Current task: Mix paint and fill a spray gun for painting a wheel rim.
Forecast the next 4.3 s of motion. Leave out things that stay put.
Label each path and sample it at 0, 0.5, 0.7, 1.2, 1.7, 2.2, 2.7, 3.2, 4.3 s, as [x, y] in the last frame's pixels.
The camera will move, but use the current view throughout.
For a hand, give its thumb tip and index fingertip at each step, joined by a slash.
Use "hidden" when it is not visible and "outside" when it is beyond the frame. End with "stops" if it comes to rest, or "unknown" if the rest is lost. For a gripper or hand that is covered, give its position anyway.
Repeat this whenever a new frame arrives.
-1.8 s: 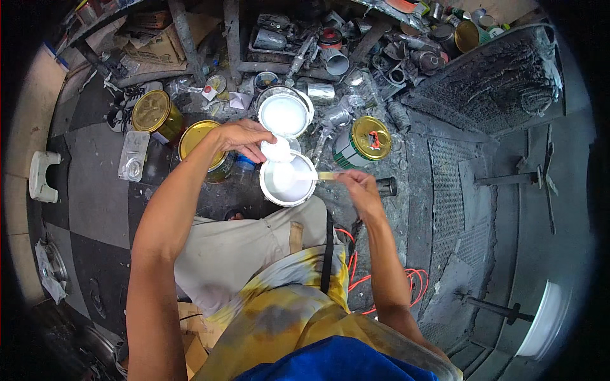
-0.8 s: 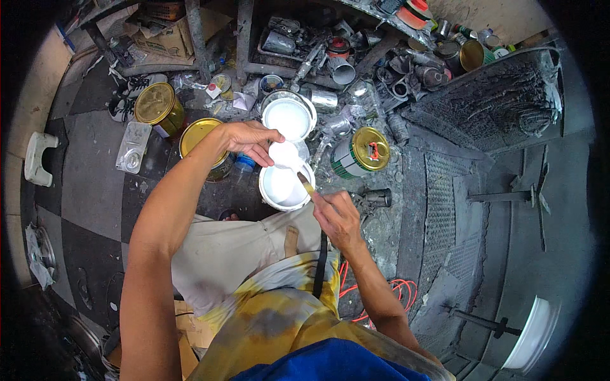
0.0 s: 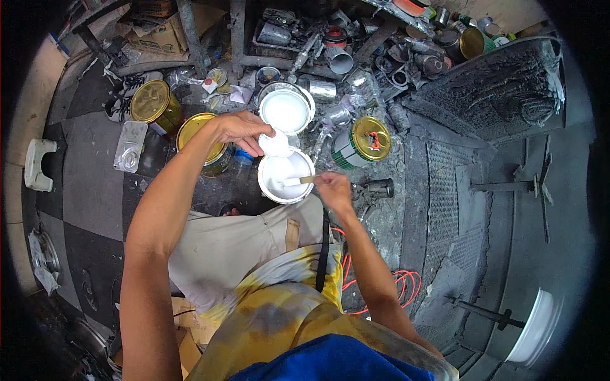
clear plastic mixing cup: [277, 145] [284, 147] [287, 148] [287, 148] [288, 151] [292, 150] stops
flat wooden stir stick: [300, 180] [319, 157] [306, 156] [308, 158] [293, 154] [296, 161] [308, 148] [294, 153] [303, 158]
left hand: [275, 133]/[270, 137] [280, 138]/[277, 142] [282, 135]/[276, 143] [282, 136]/[278, 143] [286, 141]/[279, 146] [288, 139]/[282, 147] [289, 140]/[284, 146] [287, 139]/[283, 147] [290, 140]/[288, 146]
right hand: [315, 179]/[317, 182] [341, 161]/[339, 165] [322, 168]/[324, 163] [324, 170]/[326, 165] [306, 161]/[309, 160] [308, 163]/[312, 161] [318, 153]/[321, 148] [307, 157]/[309, 155] [313, 159]/[320, 159]

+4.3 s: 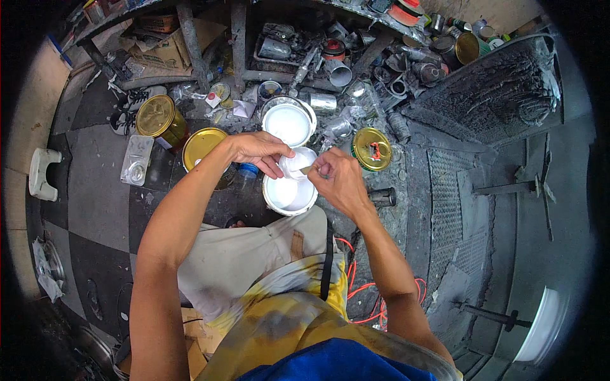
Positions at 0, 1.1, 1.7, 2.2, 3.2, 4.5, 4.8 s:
clear plastic mixing cup: [297, 163] [299, 160] [300, 157] [292, 155] [285, 159] [281, 160] [280, 161]
flat wooden stir stick: [305, 170] [311, 163] [327, 169] [331, 167] [322, 180] [297, 194] [314, 189]
left hand: [292, 154]/[290, 159] [292, 149]/[290, 159] [291, 151]/[287, 145] [285, 146]/[282, 152] [279, 156]/[274, 147] [279, 152]/[273, 154] [278, 155]/[271, 153]
right hand: [315, 171]/[321, 172] [321, 162]/[324, 161] [345, 178]/[347, 173] [351, 178]/[353, 175] [346, 181]/[343, 182] [305, 190]/[308, 191] [331, 190]/[330, 189]

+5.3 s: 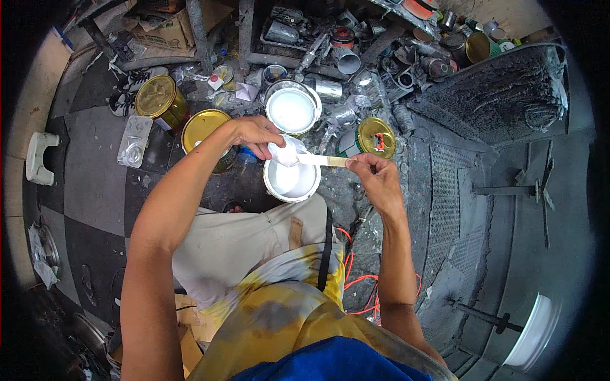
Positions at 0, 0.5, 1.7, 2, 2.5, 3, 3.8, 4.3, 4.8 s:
flat wooden stir stick: [326, 161] [305, 165] [326, 165] [327, 158] [308, 167] [320, 176] [320, 171] [304, 166] [300, 159]
left hand: [284, 145]/[278, 139] [290, 134]/[283, 142] [283, 137]/[278, 140] [287, 138]/[282, 142] [294, 132]/[286, 143] [286, 139]/[281, 136] [279, 146]/[277, 134] [288, 136]/[283, 142] [291, 139]/[287, 144]
right hand: [351, 162]/[349, 166] [318, 186]/[318, 181] [348, 167]/[345, 171] [350, 162]/[349, 164] [321, 193]/[319, 183] [333, 183]/[333, 184] [340, 173]/[339, 175] [317, 187]/[316, 176] [312, 163]/[316, 161]

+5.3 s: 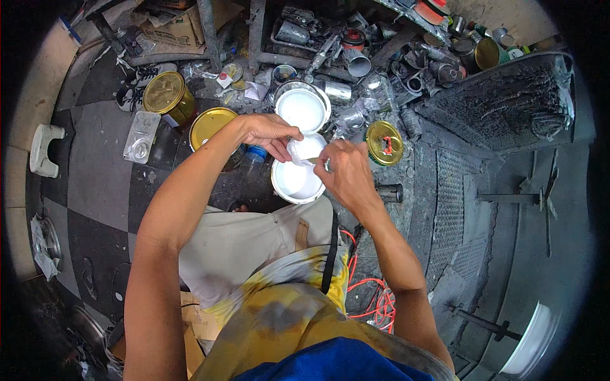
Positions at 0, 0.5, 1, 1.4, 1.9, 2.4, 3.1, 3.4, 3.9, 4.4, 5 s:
flat wooden stir stick: [312, 160] [323, 150] [314, 143] [312, 146] [327, 149] [317, 143] [321, 137] [336, 142] [349, 147] [323, 149] [334, 154]
left hand: [303, 138]/[295, 145] [305, 139]/[297, 146] [307, 136]/[303, 145] [307, 134]/[302, 144] [305, 137]/[300, 144] [305, 138]/[298, 144] [304, 137]/[302, 143] [301, 137]/[304, 135] [300, 141]/[303, 134] [305, 141]/[303, 144] [303, 134]/[301, 141]
right hand: [321, 165]/[326, 161] [332, 151]/[337, 149] [326, 148]/[329, 147] [327, 148]/[331, 147] [333, 152]/[338, 153] [328, 143]/[332, 142] [331, 144]/[335, 143] [354, 147]/[356, 145] [372, 154]/[376, 151] [330, 156]/[334, 154] [353, 165]/[355, 159]

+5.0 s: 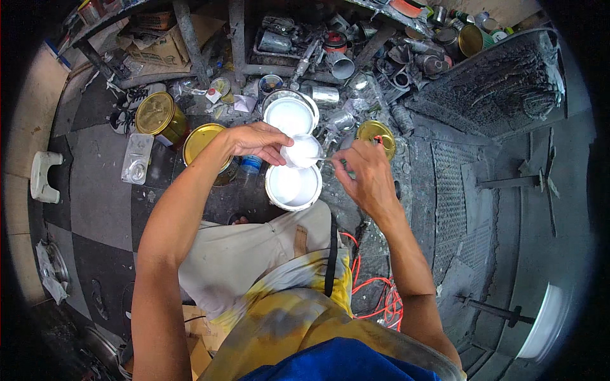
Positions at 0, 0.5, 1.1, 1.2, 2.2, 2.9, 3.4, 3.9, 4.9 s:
clear plastic mixing cup: [301, 150] [287, 148] [284, 150] [284, 151] [285, 154] [286, 157] [294, 157] [293, 158] [294, 167]
flat wooden stir stick: [322, 159] [317, 184] [323, 178] [333, 171] [307, 180] [330, 172] [306, 175] [311, 169] [300, 148]
left hand: [291, 142]/[291, 149] [279, 139]/[277, 143] [279, 143]/[274, 143] [279, 145]/[275, 145] [280, 145]/[275, 150] [282, 150]/[278, 149] [288, 143]/[284, 153] [287, 147]/[284, 154] [287, 153]/[285, 163]
right hand: [342, 168]/[343, 162] [332, 183]/[334, 182] [338, 179]/[336, 179] [352, 170]/[350, 171] [324, 188]/[324, 184] [350, 173]/[349, 174] [325, 195]/[318, 186] [326, 182]/[325, 173] [315, 142]/[315, 141]

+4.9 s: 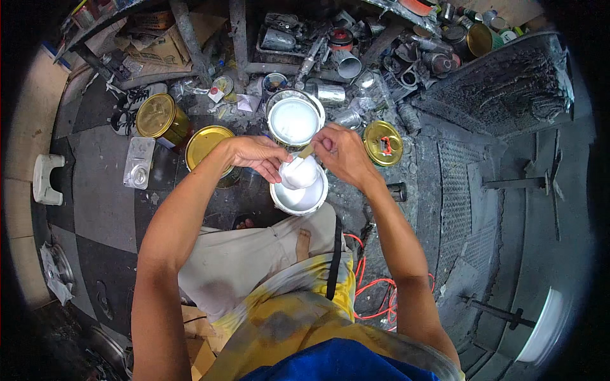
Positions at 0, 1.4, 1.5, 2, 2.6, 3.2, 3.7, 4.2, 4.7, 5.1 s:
clear plastic mixing cup: [298, 171] [272, 152] [272, 151] [264, 145] [259, 151] [250, 147] [286, 143] [359, 174] [358, 184] [345, 180]
flat wooden stir stick: [304, 153] [261, 141] [260, 141] [250, 138] [243, 144] [234, 143] [271, 136] [354, 165] [364, 176] [352, 180]
gold paint can lid with white underside: [295, 121] [295, 121] [295, 121] [305, 114] [299, 182] [295, 185] stops
left hand: [291, 158]/[289, 168] [257, 144]/[258, 150] [257, 143]/[259, 148] [246, 142]/[251, 147] [240, 148]/[250, 155] [232, 146]/[240, 151] [269, 139]/[272, 145] [350, 162]/[346, 170] [353, 166]/[340, 157] [291, 170]/[288, 170]
right hand: [320, 147]/[319, 146] [308, 150]/[308, 155] [307, 147]/[306, 151] [325, 124]/[326, 130] [317, 215]/[321, 207] [301, 189]/[305, 183] [328, 144]/[338, 130] [361, 160]/[360, 155] [371, 179]/[372, 178] [356, 184]/[358, 185]

